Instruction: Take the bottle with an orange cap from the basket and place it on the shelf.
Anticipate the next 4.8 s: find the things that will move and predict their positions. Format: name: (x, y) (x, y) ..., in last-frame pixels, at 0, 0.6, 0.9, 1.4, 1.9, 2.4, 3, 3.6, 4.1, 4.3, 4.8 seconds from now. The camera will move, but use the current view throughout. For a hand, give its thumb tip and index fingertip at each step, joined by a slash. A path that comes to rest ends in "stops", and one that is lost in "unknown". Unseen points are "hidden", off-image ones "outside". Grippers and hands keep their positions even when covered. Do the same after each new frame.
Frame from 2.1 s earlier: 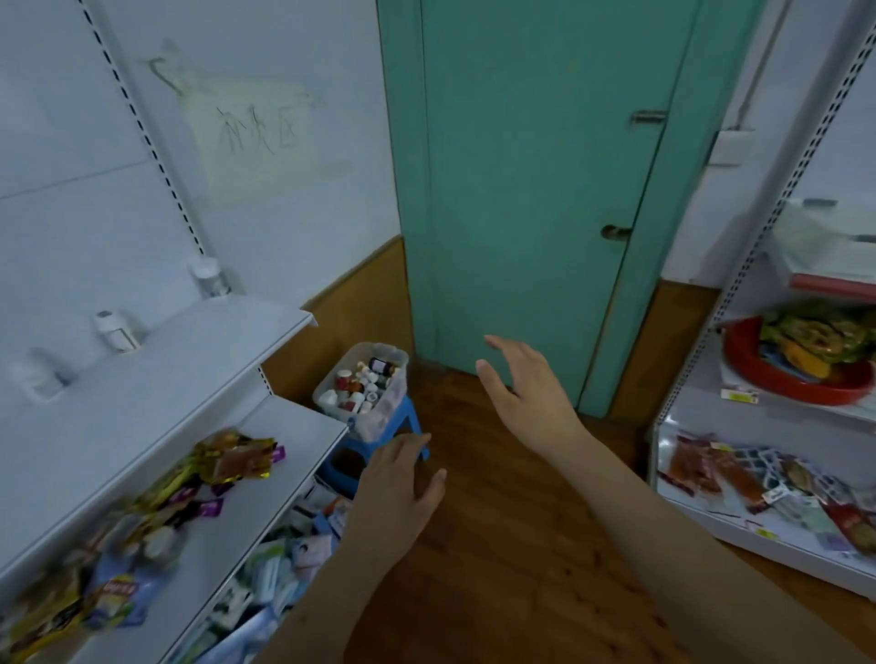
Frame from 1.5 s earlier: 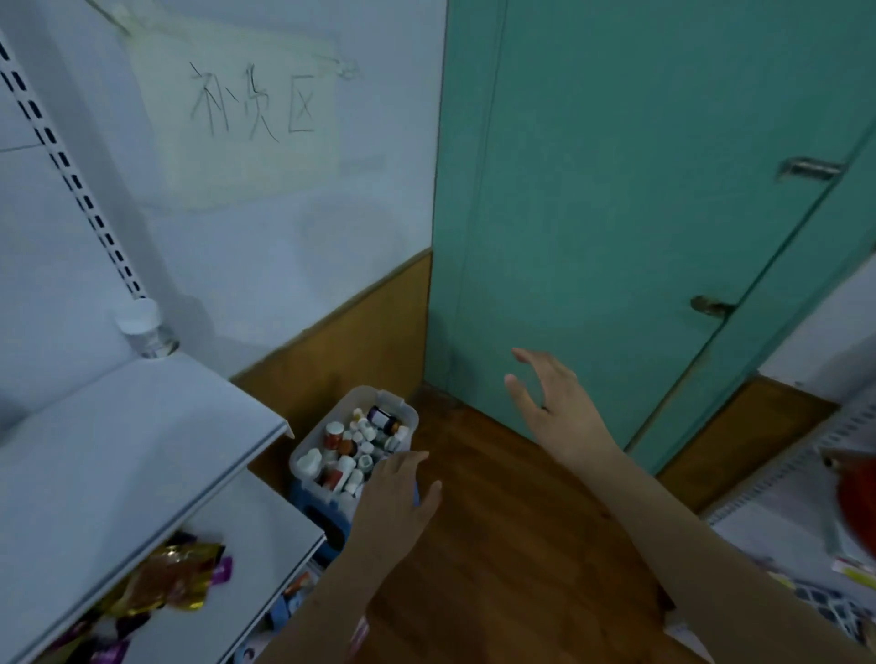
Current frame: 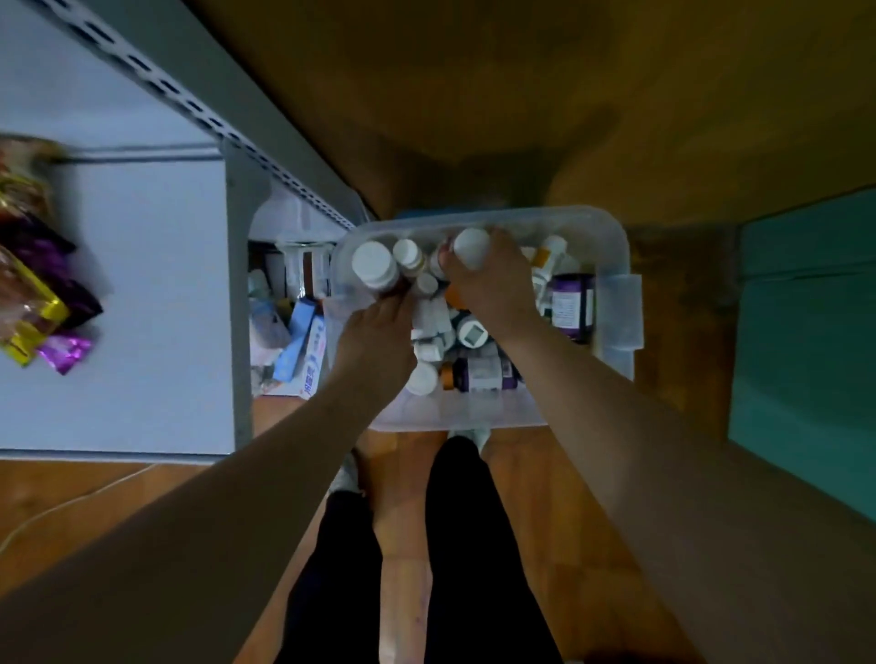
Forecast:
white bottle with red label: (422, 315) (420, 377) (310, 516) outside hidden hidden hidden hidden hidden hidden hidden
white bottle with red label: (467, 252) (520, 310) (422, 484) hidden hidden hidden hidden hidden hidden hidden hidden
left hand: (399, 356)/(405, 305) (435, 419)/(396, 385) (342, 561)/(305, 517) outside unknown
right hand: (443, 249)/(470, 244) (523, 308)/(528, 309) (438, 483)/(445, 422) unknown

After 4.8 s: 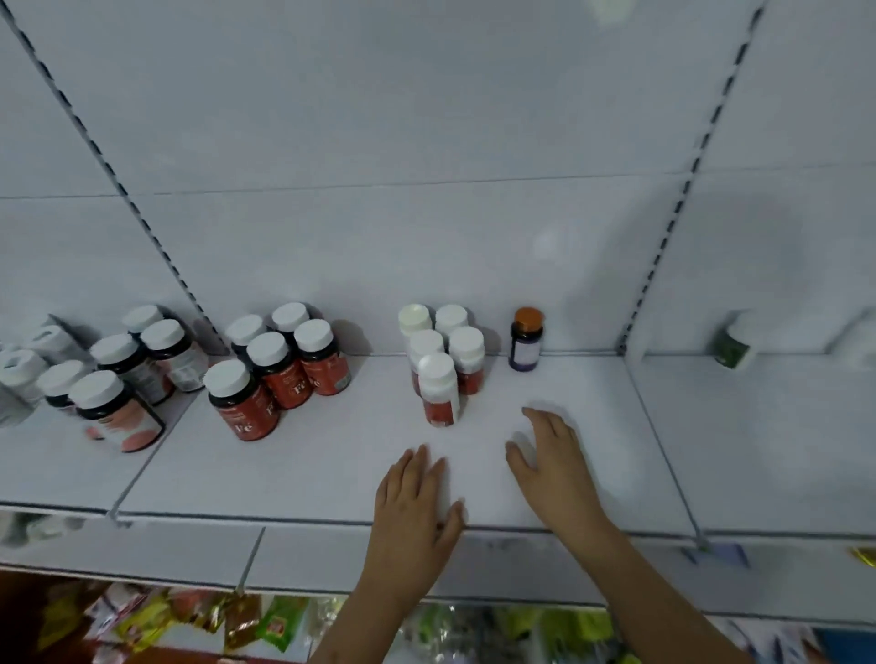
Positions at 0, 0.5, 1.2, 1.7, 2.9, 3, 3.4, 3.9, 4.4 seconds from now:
left hand: (460, 501)/(442, 462) outside outside outside outside outside outside outside outside
right hand: (510, 441)/(524, 406) outside/(854, 659) unknown

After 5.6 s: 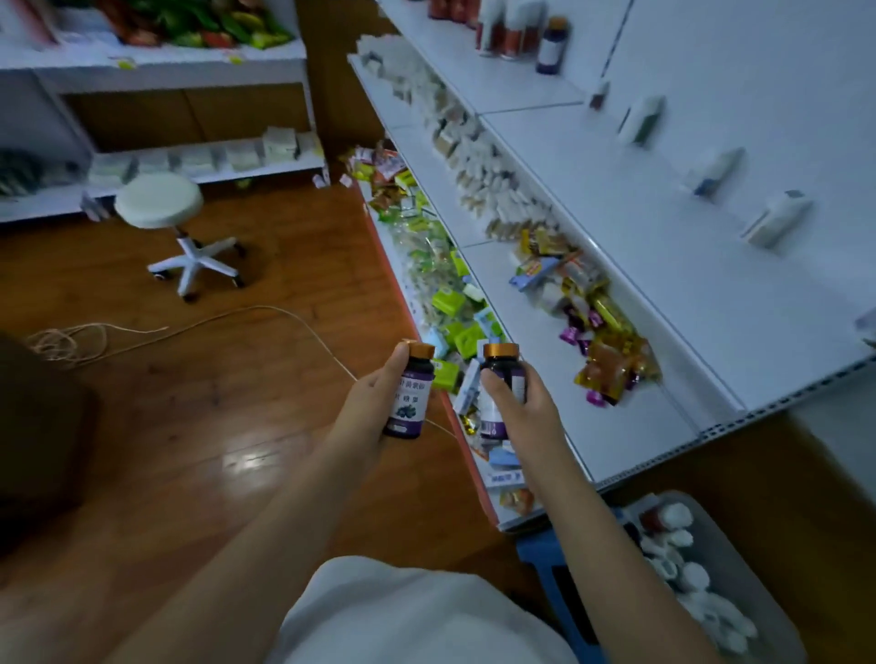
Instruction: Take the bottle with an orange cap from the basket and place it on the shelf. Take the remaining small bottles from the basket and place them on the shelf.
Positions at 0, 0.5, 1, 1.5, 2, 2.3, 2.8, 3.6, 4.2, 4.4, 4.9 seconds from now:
purple bottle with orange cap: (409, 392) (368, 285) (425, 126) (484, 51) (535, 55) stops
purple bottle with orange cap: (501, 389) (455, 252) (496, 111) (532, 66) (562, 62) stops
left hand: (411, 348)/(429, 380) (362, 246)/(388, 281) (427, 104)/(432, 120) (491, 51)/(494, 43) (526, 76)/(537, 66) (527, 81)/(543, 62) (507, 101)/(516, 89) (531, 283)/(566, 304) (634, 517)/(673, 537) (680, 559)/(713, 577) (721, 559)/(694, 539)
right hand: (483, 370)/(489, 361) (440, 239)/(446, 237) (486, 101)/(491, 100) (531, 63)/(537, 51) (545, 81)/(560, 70) (553, 88)/(564, 86) (558, 95)/(579, 96) (620, 323)/(648, 349) (798, 597)/(853, 655) (859, 646)/outside outside

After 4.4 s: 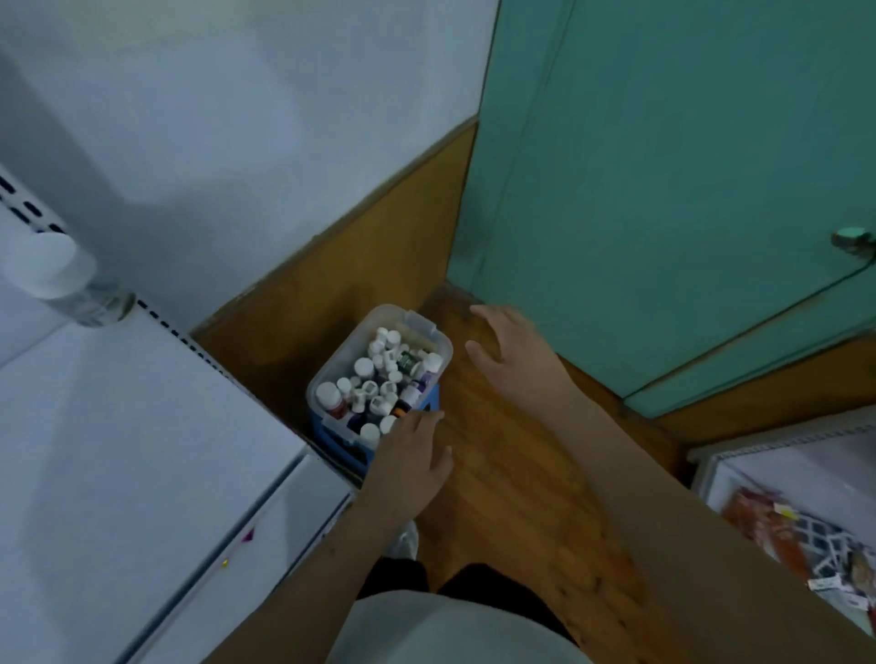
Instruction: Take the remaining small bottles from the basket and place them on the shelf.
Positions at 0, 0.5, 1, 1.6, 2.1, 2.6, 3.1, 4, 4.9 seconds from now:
purple bottle with orange cap: hidden (358, 418) (358, 418) (363, 409) (379, 381) (371, 321) outside hidden hidden
purple bottle with orange cap: (408, 400) (408, 400) (408, 400) (409, 397) (402, 348) (372, 262) outside hidden hidden
left hand: (449, 442)/(440, 409) (392, 384)/(372, 396) (368, 407)/(355, 417) (367, 404)/(357, 421) (381, 385)/(385, 391) (397, 345)/(376, 340) outside unknown
right hand: (469, 339)/(475, 308) (436, 316)/(426, 300) (414, 380)/(406, 377) (415, 395)/(405, 386) (410, 356)/(414, 347) (375, 270)/(361, 261) outside/(104, 644) unknown

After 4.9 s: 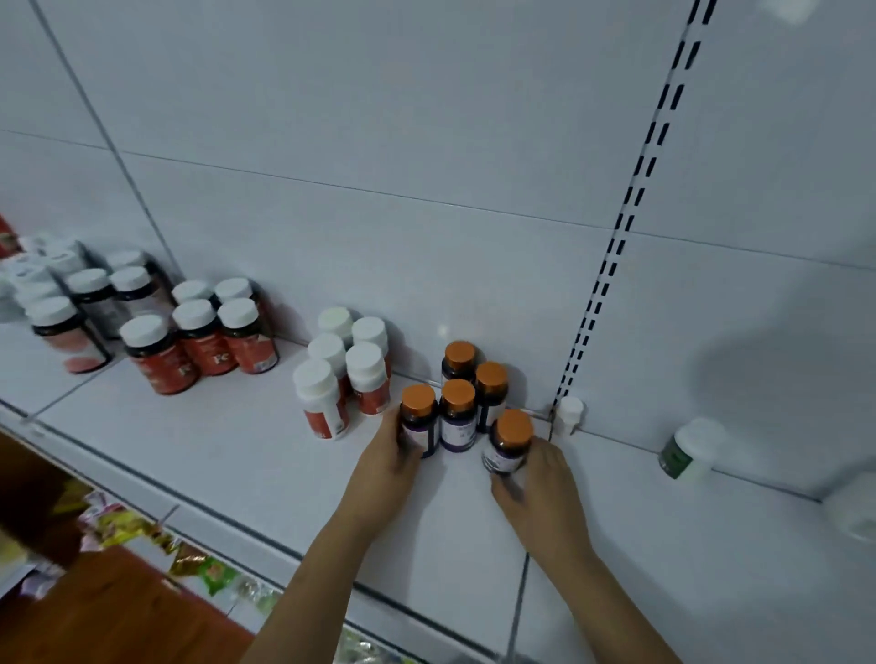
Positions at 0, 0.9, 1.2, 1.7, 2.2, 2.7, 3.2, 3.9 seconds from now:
purple bottle with orange cap: (506, 441) (509, 417) stops
left hand: (422, 441)/(423, 405) (436, 464)/(404, 412) (516, 633)/(505, 567) outside unknown
right hand: (490, 473)/(505, 452) (511, 469)/(534, 439) (628, 567)/(638, 514) unknown

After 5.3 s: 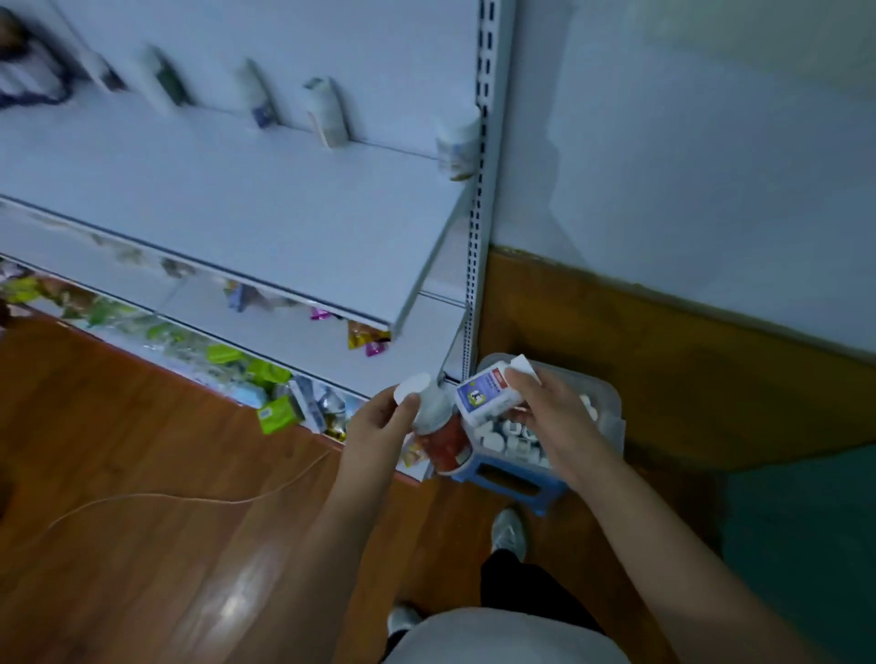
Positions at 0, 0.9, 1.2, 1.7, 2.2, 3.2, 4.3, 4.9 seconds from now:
white bottle with red label: (434, 423) (47, 417) (35, 247) (111, 149) (147, 161) outside outside outside
white bottle with blue label: (495, 389) (215, 309) (236, 198) (226, 140) (208, 110) stops
left hand: (413, 397)/(428, 392) outside/(59, 370) outside/(32, 208) (127, 152)/(107, 123) (134, 184)/(144, 163) outside outside outside
right hand: (502, 372)/(494, 374) (194, 262)/(178, 276) (212, 164)/(216, 170) (199, 161)/(220, 127) (201, 163)/(205, 146) outside outside outside

